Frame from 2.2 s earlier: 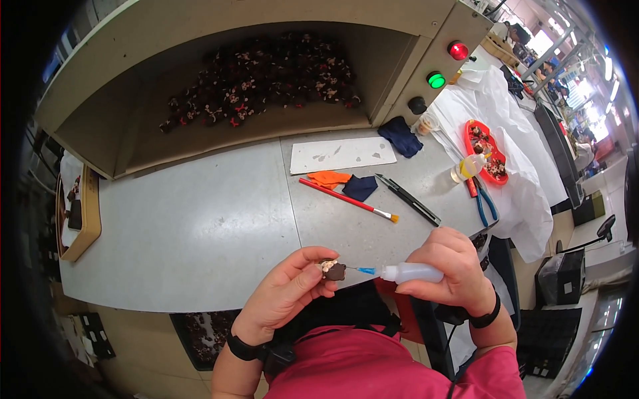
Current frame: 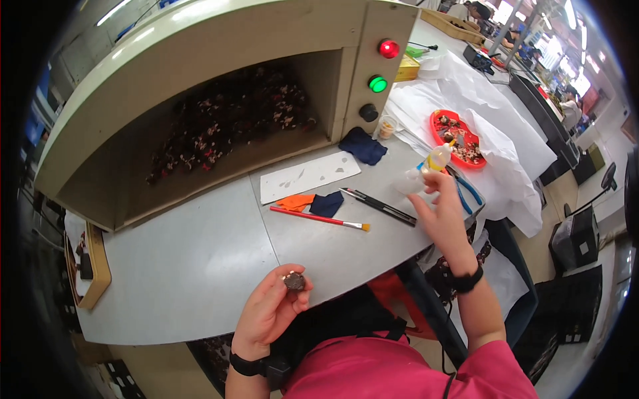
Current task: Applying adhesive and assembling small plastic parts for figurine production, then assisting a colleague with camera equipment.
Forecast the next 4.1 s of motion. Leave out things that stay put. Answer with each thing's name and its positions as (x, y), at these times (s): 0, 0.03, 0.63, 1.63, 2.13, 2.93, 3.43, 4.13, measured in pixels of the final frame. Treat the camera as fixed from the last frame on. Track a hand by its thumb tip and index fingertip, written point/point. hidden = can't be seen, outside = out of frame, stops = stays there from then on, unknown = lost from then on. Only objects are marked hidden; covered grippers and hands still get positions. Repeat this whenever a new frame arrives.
small brown-haired doll figurine: (294, 281) (294, 281) (307, 281) (310, 281) (312, 281) (311, 280) (304, 275) (309, 278)
small navy cloth scrap: (326, 203) (326, 203) (342, 199) (350, 267) (343, 273) (341, 269) (331, 270) (362, 247)
right hand: (409, 199)/(420, 182) (410, 203)/(421, 185) (342, 205)/(344, 192) (343, 271)/(336, 264) (330, 280)/(334, 267) (338, 274)/(335, 255) (357, 257)/(344, 239) (366, 261)/(359, 240)

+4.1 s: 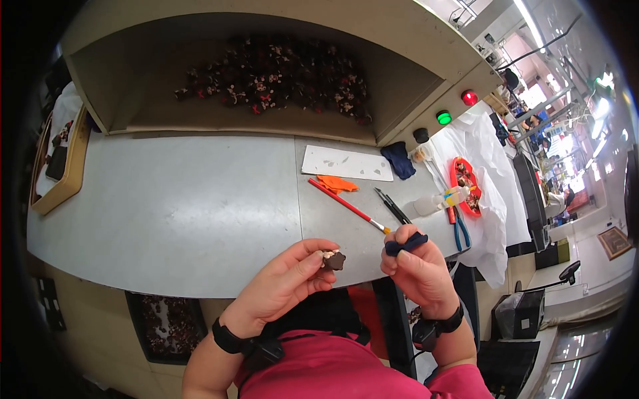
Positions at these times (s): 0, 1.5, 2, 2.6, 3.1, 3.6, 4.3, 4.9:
small brown-haired doll figurine: (333, 260) (334, 260) (333, 262) (302, 254) (287, 259) hidden hidden hidden
small navy cloth scrap: (405, 243) (376, 261) (380, 259) (347, 243) stops
left hand: (316, 254)/(334, 246) (317, 255)/(335, 246) (317, 255)/(335, 247) (290, 247)/(308, 242) (287, 254)/(301, 252) (283, 249)/(295, 248) stops
right hand: (404, 257)/(400, 238) (364, 264)/(363, 254) (368, 265)/(366, 255) (366, 242)/(380, 207) (482, 206)/(479, 201) (473, 182)/(470, 179) (472, 182)/(470, 180) (473, 184)/(465, 177)

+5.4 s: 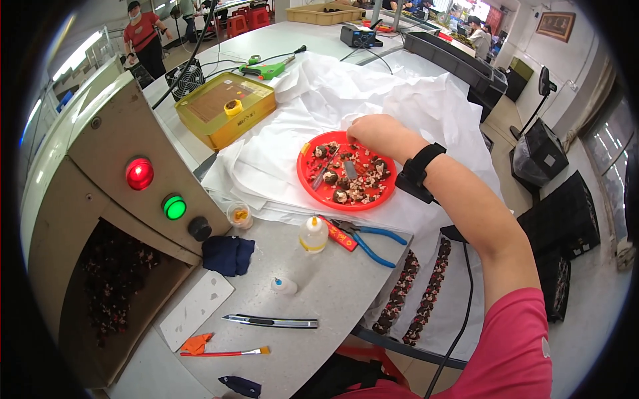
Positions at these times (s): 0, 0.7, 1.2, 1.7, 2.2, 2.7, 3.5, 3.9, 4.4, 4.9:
left hand: outside outside outside outside outside outside outside outside outside outside/(202, 398)
right hand: (360, 140)/(356, 140) (364, 138)/(358, 137) (372, 142)/(361, 146) (376, 143)/(369, 145) (368, 143)/(366, 142) (363, 140)/(360, 139) (368, 139)/(365, 138) (374, 141)/(373, 140) (377, 136)/(374, 133) (372, 144)/(370, 140)

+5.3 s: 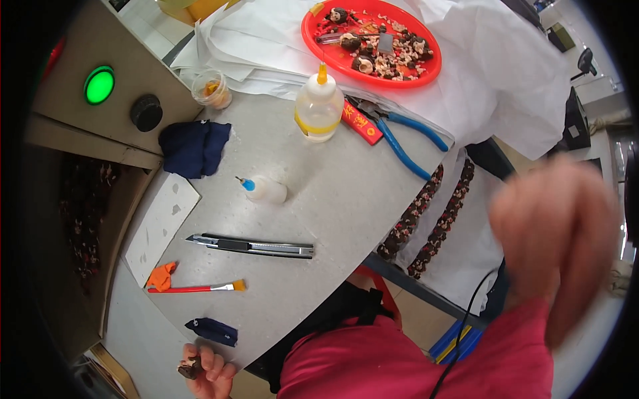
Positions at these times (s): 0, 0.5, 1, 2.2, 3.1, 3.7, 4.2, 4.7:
small brown-haired doll figurine: (190, 368) (188, 362) hidden hidden (211, 352) (209, 348) (212, 346) (214, 351)
tiny beige plastic figurine part: hidden hidden hidden hidden (261, 339) (218, 316) (222, 328) (215, 352)
left hand: (184, 361)/(184, 345) (186, 362)/(190, 348) (192, 359)/(196, 349) (189, 354)/(197, 345) (199, 356)/(208, 337) stops

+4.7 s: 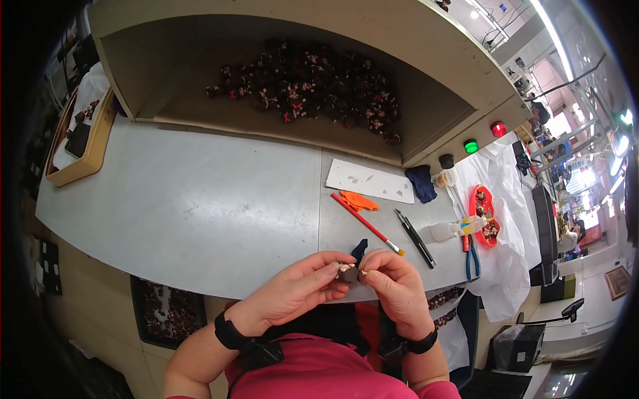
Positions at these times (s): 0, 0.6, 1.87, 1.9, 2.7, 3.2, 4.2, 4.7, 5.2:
small brown-haired doll figurine: (347, 272) (341, 271) (326, 276) (326, 275) (331, 278) (327, 276) (336, 284) stops
tiny beige plastic figurine part: (363, 272) (355, 274) (345, 278) (346, 278) (341, 277) (337, 283) hidden hidden hidden
left hand: (333, 265)/(352, 260) (337, 273)/(349, 259) (316, 270)/(326, 260) (316, 270)/(326, 259) (322, 275)/(329, 262) (320, 278)/(323, 259) (325, 279)/(344, 259) stops
right hand: (367, 276)/(364, 271) (363, 275)/(359, 270) (353, 280)/(344, 273) (355, 279)/(344, 273) (355, 284)/(343, 277) (345, 298)/(348, 277) (333, 300)/(346, 286) stops

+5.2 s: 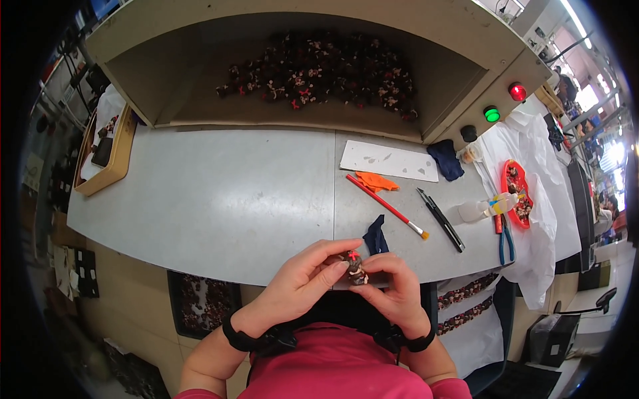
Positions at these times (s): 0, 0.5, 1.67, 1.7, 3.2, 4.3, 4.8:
small brown-haired doll figurine: (354, 267) (356, 268) (379, 290) (396, 295) (410, 347) hidden hidden
right hand: (352, 289)/(366, 268) (352, 295)/(370, 266) (394, 300)/(399, 279) (405, 306)/(410, 286) (417, 349)/(413, 347) (417, 354)/(410, 356) (444, 314)/(443, 309)

